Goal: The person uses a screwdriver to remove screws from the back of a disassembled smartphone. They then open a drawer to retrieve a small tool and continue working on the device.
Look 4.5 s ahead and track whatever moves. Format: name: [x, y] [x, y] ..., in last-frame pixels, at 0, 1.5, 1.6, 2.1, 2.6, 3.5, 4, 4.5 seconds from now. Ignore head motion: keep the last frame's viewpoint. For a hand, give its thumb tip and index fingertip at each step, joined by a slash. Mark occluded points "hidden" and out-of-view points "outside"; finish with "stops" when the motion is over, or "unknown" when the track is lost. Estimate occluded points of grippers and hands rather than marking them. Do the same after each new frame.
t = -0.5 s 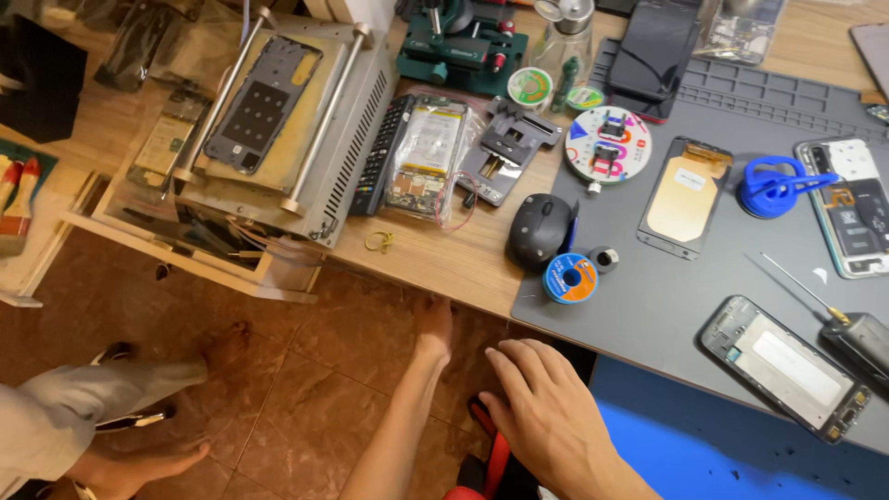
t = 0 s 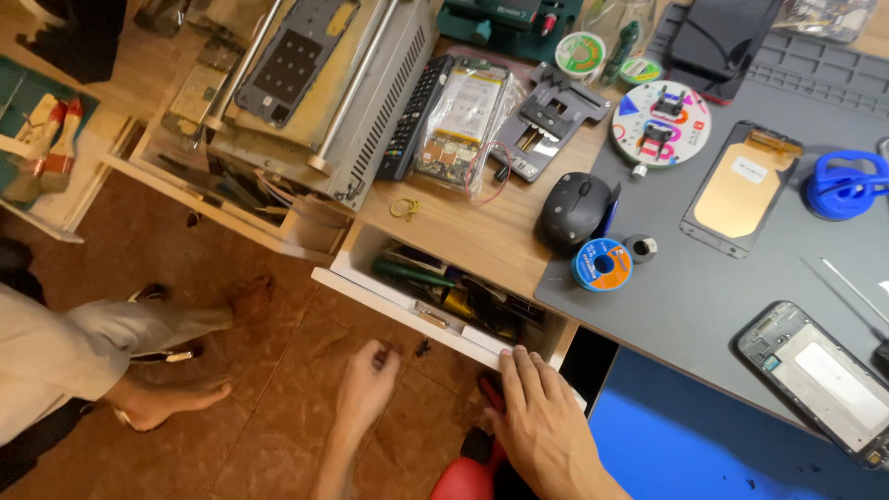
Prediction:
white wooden tool drawer: [447, 306] [435, 338] [435, 338] [435, 338] [435, 338] [435, 338] [434, 341] [449, 303]
silver precision craft knife: hidden hidden hidden hidden [440, 331] [528, 369] [699, 402] outside
left hand: [398, 351]/[400, 357] [376, 322]/[376, 312] [375, 322]/[374, 311] [362, 326]/[361, 313] [351, 329]/[351, 314] [360, 335]/[359, 320] [437, 385]/[439, 369] [489, 306]/[466, 251]
right hand: [487, 410]/[504, 352] [463, 481]/[454, 444] [475, 456]/[468, 443] [456, 316]/[450, 313] [449, 326]/[444, 303] [566, 356]/[567, 343] [701, 418]/[694, 373] outside

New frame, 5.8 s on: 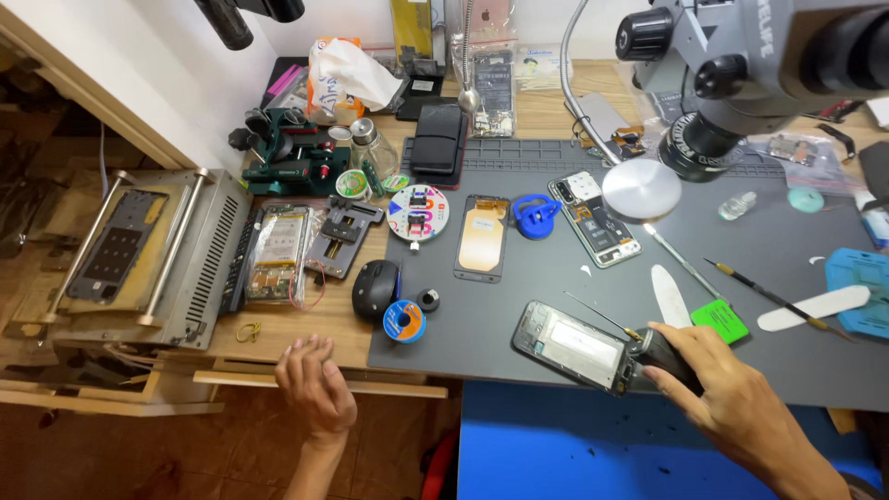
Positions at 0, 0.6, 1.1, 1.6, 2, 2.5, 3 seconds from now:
black rotary tool with long metal bit: [665, 358] [671, 445] [667, 411] [657, 391] [658, 403] [665, 382] [630, 393]
left hand: [323, 363]/[330, 343] [546, 410]/[551, 405] [499, 346]/[507, 341] [538, 371]/[537, 369] [547, 401]/[536, 395] [495, 321]/[493, 329] [496, 331]/[502, 359]
right hand: [653, 378]/[649, 331] [662, 464]/[648, 408] [663, 429]/[654, 379] [648, 414]/[635, 366] [660, 423]/[635, 377] [638, 402]/[644, 347] [596, 419]/[622, 378]

